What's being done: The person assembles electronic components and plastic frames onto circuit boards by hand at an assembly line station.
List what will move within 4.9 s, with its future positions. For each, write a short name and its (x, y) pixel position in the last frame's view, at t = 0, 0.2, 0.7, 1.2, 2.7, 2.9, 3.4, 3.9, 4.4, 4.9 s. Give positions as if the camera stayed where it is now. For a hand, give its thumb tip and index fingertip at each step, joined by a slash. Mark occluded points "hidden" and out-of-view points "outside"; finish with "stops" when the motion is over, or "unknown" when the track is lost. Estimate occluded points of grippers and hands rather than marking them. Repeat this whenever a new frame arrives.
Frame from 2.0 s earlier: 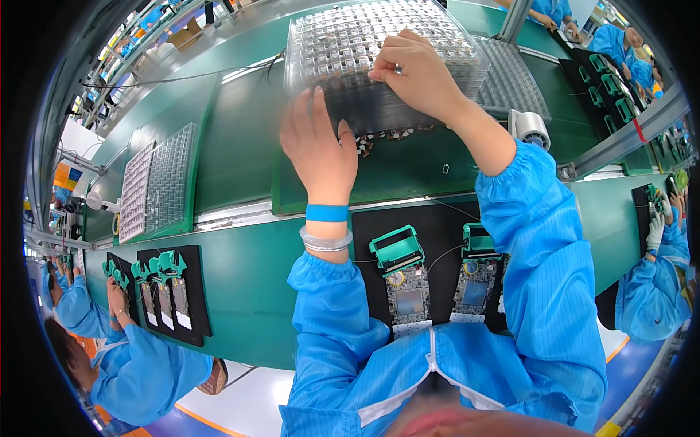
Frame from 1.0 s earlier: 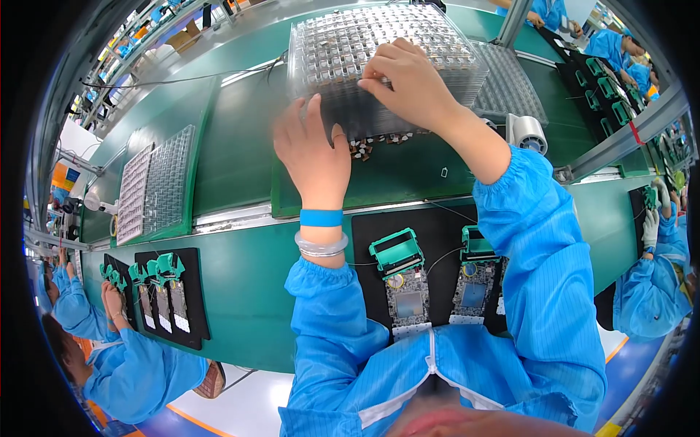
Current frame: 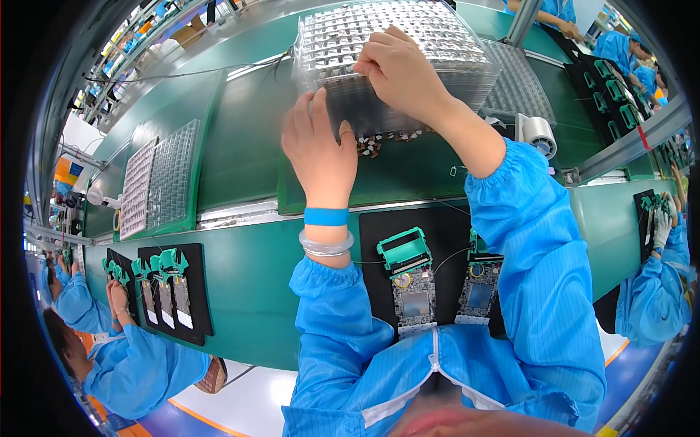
right hand: (359, 63)/(370, 65) (359, 62)/(370, 62) (359, 77)/(369, 77) (359, 71)/(371, 71) (360, 72)/(372, 67) (370, 71)/(378, 49) (381, 67)/(377, 44) (443, 52)/(430, 26) (451, 50)/(433, 27) (452, 53)/(434, 27)

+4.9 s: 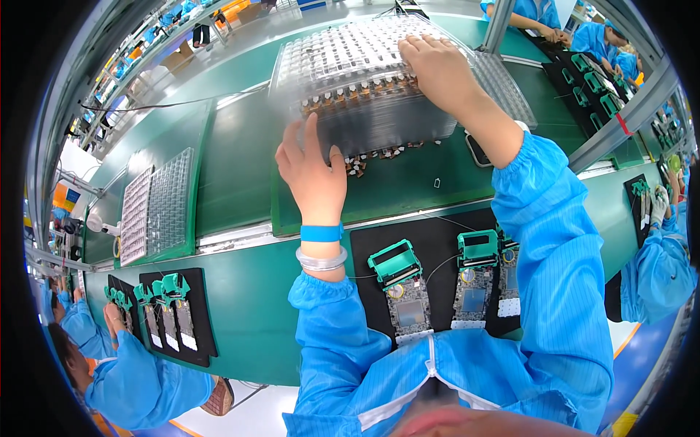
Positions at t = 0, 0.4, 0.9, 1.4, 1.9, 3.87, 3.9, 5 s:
clear plastic compartment tray: (363, 48) (357, 41) (361, 61) (387, 237) (406, 277) (379, 93) (379, 92) (494, 71)
left hand: (329, 152)/(315, 116) (329, 151)/(315, 115) (330, 150)/(314, 112) (306, 159)/(274, 143) (313, 230)/(309, 195) (370, 190)/(356, 171) (370, 190)/(356, 171) (402, 206)/(399, 183)
right hand: (424, 66)/(404, 43) (426, 56)/(405, 35) (453, 70)/(434, 41) (493, 199)/(482, 171) (477, 225)/(462, 209) (422, 176)/(418, 169) (422, 176)/(418, 169) (515, 83)/(520, 65)

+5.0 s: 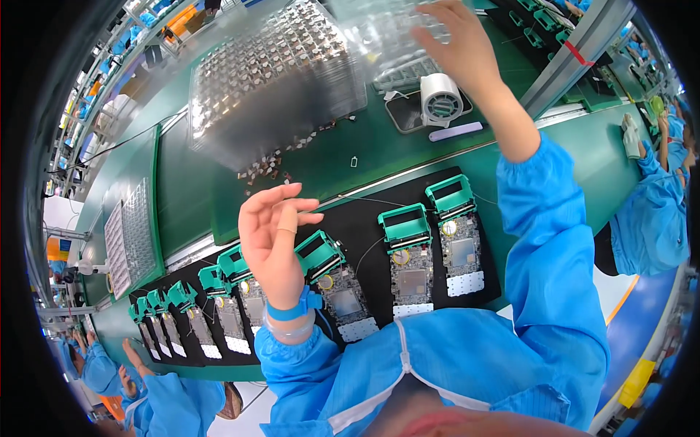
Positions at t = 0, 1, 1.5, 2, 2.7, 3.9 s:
clear plastic compartment tray: (388, 27) (409, 41) (401, 77) stops
circuit board with green frame: (336, 286) (336, 286) (335, 283) (323, 285) (326, 266) (327, 268)
small flex cable component: hidden hidden hidden (341, 244) (313, 249) (321, 252)
left hand: (286, 208)/(279, 185) (267, 227)/(262, 217) (336, 294)/(313, 291) (326, 291)/(305, 279) (327, 262)/(315, 247) (327, 262)/(319, 249)
right hand: (418, 34)/(422, 11) (421, 68)/(421, 60) (395, 100)/(390, 90) (345, 241)/(344, 235) (329, 249)/(316, 245) (337, 251)/(316, 248)

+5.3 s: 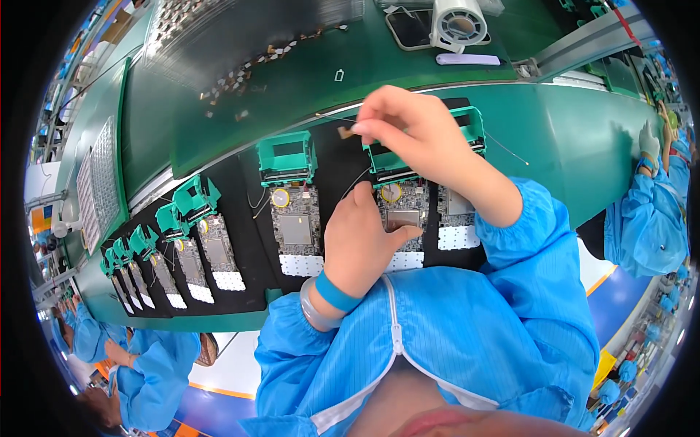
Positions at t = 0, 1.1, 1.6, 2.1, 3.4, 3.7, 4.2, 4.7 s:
circuit board with green frame: (400, 201) (381, 192) (382, 193) (385, 189) (380, 177) stops
circuit board with green frame: (459, 191) (459, 191) (459, 191) (459, 191) (457, 180) (441, 176) (436, 182) (434, 183)
small flex cable component: (347, 132) (381, 169) (384, 175) hidden hidden hidden hidden hidden
small flex cable component: hidden hidden hidden hidden (483, 115) (474, 131) (460, 151) (459, 152)
left hand: (411, 225)/(372, 199) (388, 194)/(376, 172) (384, 187)/(374, 173) (385, 185)/(366, 164) (472, 202)/(441, 170) (460, 181)/(449, 150) stops
right hand: (358, 130)/(363, 127) (396, 173)/(384, 164) (400, 183)/(385, 162) (370, 146)/(357, 122) (492, 123)/(489, 110) (485, 135)/(484, 122) (467, 155)/(467, 146) (468, 157)/(466, 146)

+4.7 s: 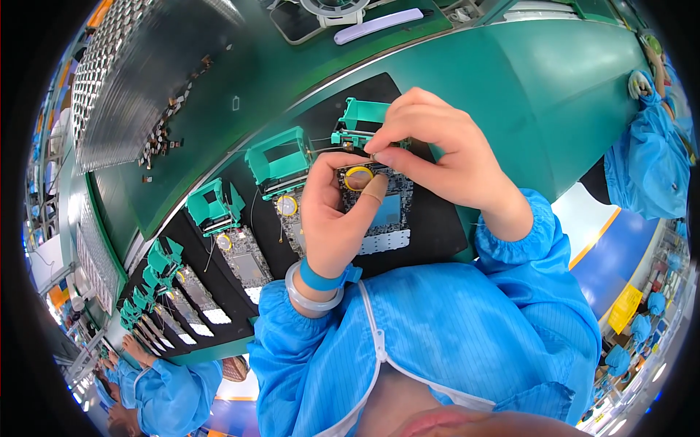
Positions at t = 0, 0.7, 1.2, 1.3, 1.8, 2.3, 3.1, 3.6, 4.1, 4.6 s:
circuit board with green frame: (235, 244) (235, 244) (235, 244) (241, 243) (431, 119) (472, 131) (472, 131) (472, 131) hidden hidden
circuit board with green frame: (291, 203) (291, 203) (291, 203) (302, 214) (489, 115) (537, 113) (537, 113) (537, 113) hidden hidden
circuit board with green frame: (374, 182) (387, 169) (404, 154) (410, 150) (538, 104) (560, 117) (560, 117) (560, 117) hidden hidden
black work mat: (304, 191) (304, 191) (328, 206) (329, 202) (475, 116) (508, 134) (508, 134) (508, 134) (508, 134) hidden
black work mat: (186, 291) (186, 291) (186, 291) (186, 291) (205, 276) (219, 267) (158, 318) stops
circuit board with green frame: (163, 312) (163, 312) (163, 312) (163, 312) (170, 304) (183, 297) (187, 289) (174, 276) (145, 296) (146, 298)
circuit board with green frame: (178, 298) (178, 298) (178, 298) (178, 298) (194, 283) (209, 273) (188, 294) stops
circuit board with green frame: (188, 280) (188, 280) (188, 280) (188, 280) (211, 258) (224, 249) (176, 286) stops
small flex cable component: (372, 156) (363, 140) hidden hidden hidden hidden hidden hidden hidden hidden
small flex cable component: hidden hidden hidden hidden hidden hidden hidden (134, 200) (122, 293) (128, 296)
left hand: (382, 184)/(365, 160) (383, 177)/(357, 149) (213, 269)/(193, 253) (165, 298)/(156, 295) (162, 308)/(164, 314) (173, 303)/(173, 310) (193, 291)/(180, 285) (172, 274)/(164, 264) (145, 293)/(135, 285) (147, 295)/(138, 288)
right hand: (388, 156)/(376, 147) (399, 139)/(381, 109) (424, 94)/(422, 95) (430, 107)/(425, 103) (551, 91)/(548, 78) (393, 139)/(377, 105) (168, 237)/(152, 227) (131, 197)/(131, 195) (125, 290)/(117, 291) (132, 292)/(124, 296)

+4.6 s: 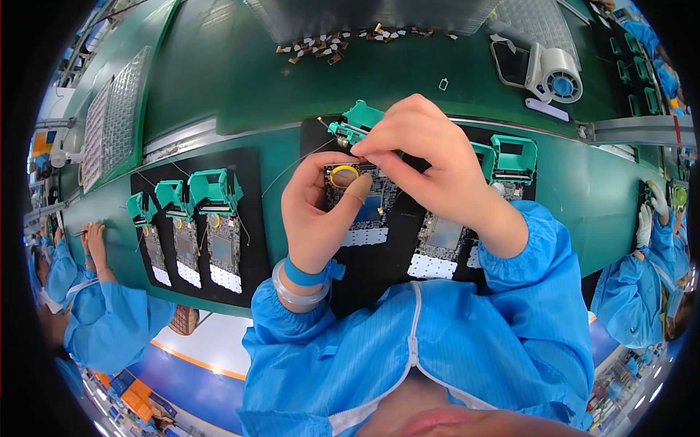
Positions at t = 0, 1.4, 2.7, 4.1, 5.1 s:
circuit board with green frame: (359, 184) (362, 188) (381, 180) stops
circuit board with green frame: (445, 219) (445, 219) (445, 219) (448, 203) (449, 203)
small flex cable component: hidden hidden (443, 66) (459, 184) (454, 186)
left hand: (366, 181)/(351, 160) (362, 174)/(347, 162) (423, 207)/(394, 189) (448, 205)/(436, 183) (445, 203)/(435, 183)
right hand: (377, 157)/(363, 151) (383, 172)/(361, 144) (449, 78)/(438, 60) (469, 186)/(464, 177) (465, 199)/(455, 167)

